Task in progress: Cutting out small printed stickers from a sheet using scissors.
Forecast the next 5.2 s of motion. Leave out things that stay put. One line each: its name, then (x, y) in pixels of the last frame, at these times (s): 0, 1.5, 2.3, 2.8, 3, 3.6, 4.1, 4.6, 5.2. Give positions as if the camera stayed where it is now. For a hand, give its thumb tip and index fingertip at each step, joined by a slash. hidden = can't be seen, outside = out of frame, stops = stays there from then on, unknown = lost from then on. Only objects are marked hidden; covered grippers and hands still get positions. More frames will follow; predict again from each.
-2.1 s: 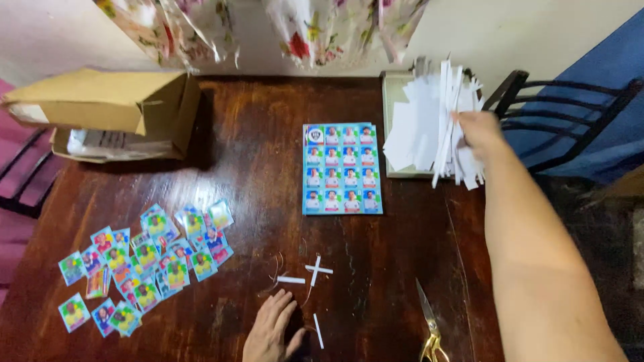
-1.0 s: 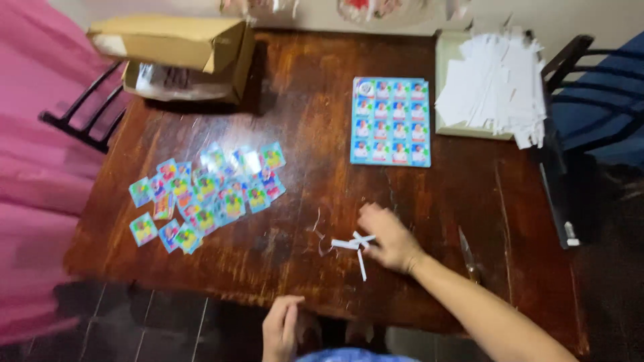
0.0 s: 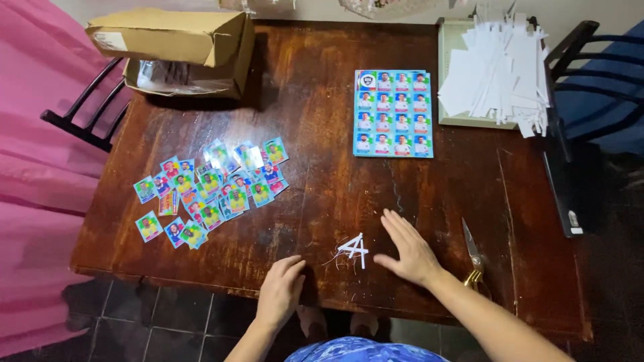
small white paper scraps: (350, 247) (455, 132) (443, 131) (449, 118) (500, 92) hidden hidden hidden hidden
pair of short white paper strips: (359, 250) (359, 250) (359, 250) (359, 250) (359, 250) (359, 250) (355, 250) (388, 206) (407, 208)
left hand: (301, 275)/(300, 259) (312, 248)/(311, 228) (316, 245)/(313, 227) (315, 246)/(312, 228) (315, 248)/(313, 228) (316, 241)/(313, 221) (310, 242)/(312, 225) (311, 257)/(314, 231) (309, 258)/(312, 233)
right hand: (374, 259)/(376, 218) (459, 133)/(458, 135) (441, 138)/(441, 134) (450, 120)/(454, 119) (501, 92)/(502, 91) (407, 210)/(424, 169) (355, 295)/(337, 262) (386, 215)/(394, 187) (409, 211)/(407, 195)

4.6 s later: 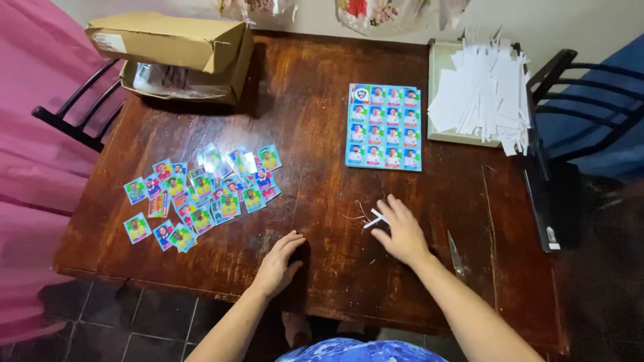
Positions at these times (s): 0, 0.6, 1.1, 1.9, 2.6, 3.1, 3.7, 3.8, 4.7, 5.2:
pair of short white paper strips: (376, 218) (394, 221) (376, 217) (466, 155) (515, 78) hidden hidden hidden hidden hidden
thin curled paper slivers: (355, 215) (355, 215) (355, 215) (355, 215) (355, 215) (393, 208) (427, 202) (429, 203) (423, 199) (425, 196)
right hand: (375, 227)/(383, 200) (397, 224)/(395, 208) (362, 225)/(374, 205) (463, 157)/(461, 152) (510, 86)/(510, 78) (359, 264)/(347, 229) (435, 219)/(431, 199) (421, 224)/(426, 202) (413, 221)/(418, 214) (426, 213)/(424, 213)

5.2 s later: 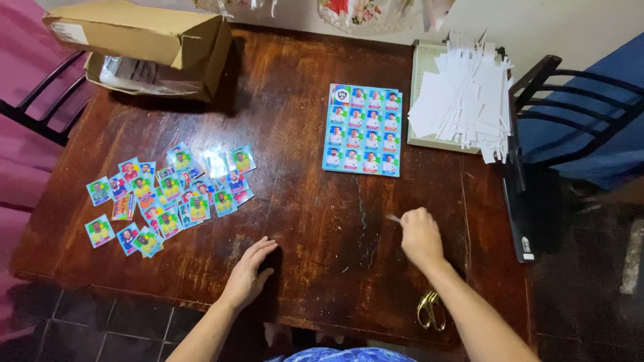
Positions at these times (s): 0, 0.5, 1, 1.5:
thin curled paper slivers: (394, 218) (485, 108) hidden hidden
right hand: (405, 224)/(403, 224) (488, 104)/(487, 102) (448, 122)/(446, 111) (373, 184)/(379, 156)

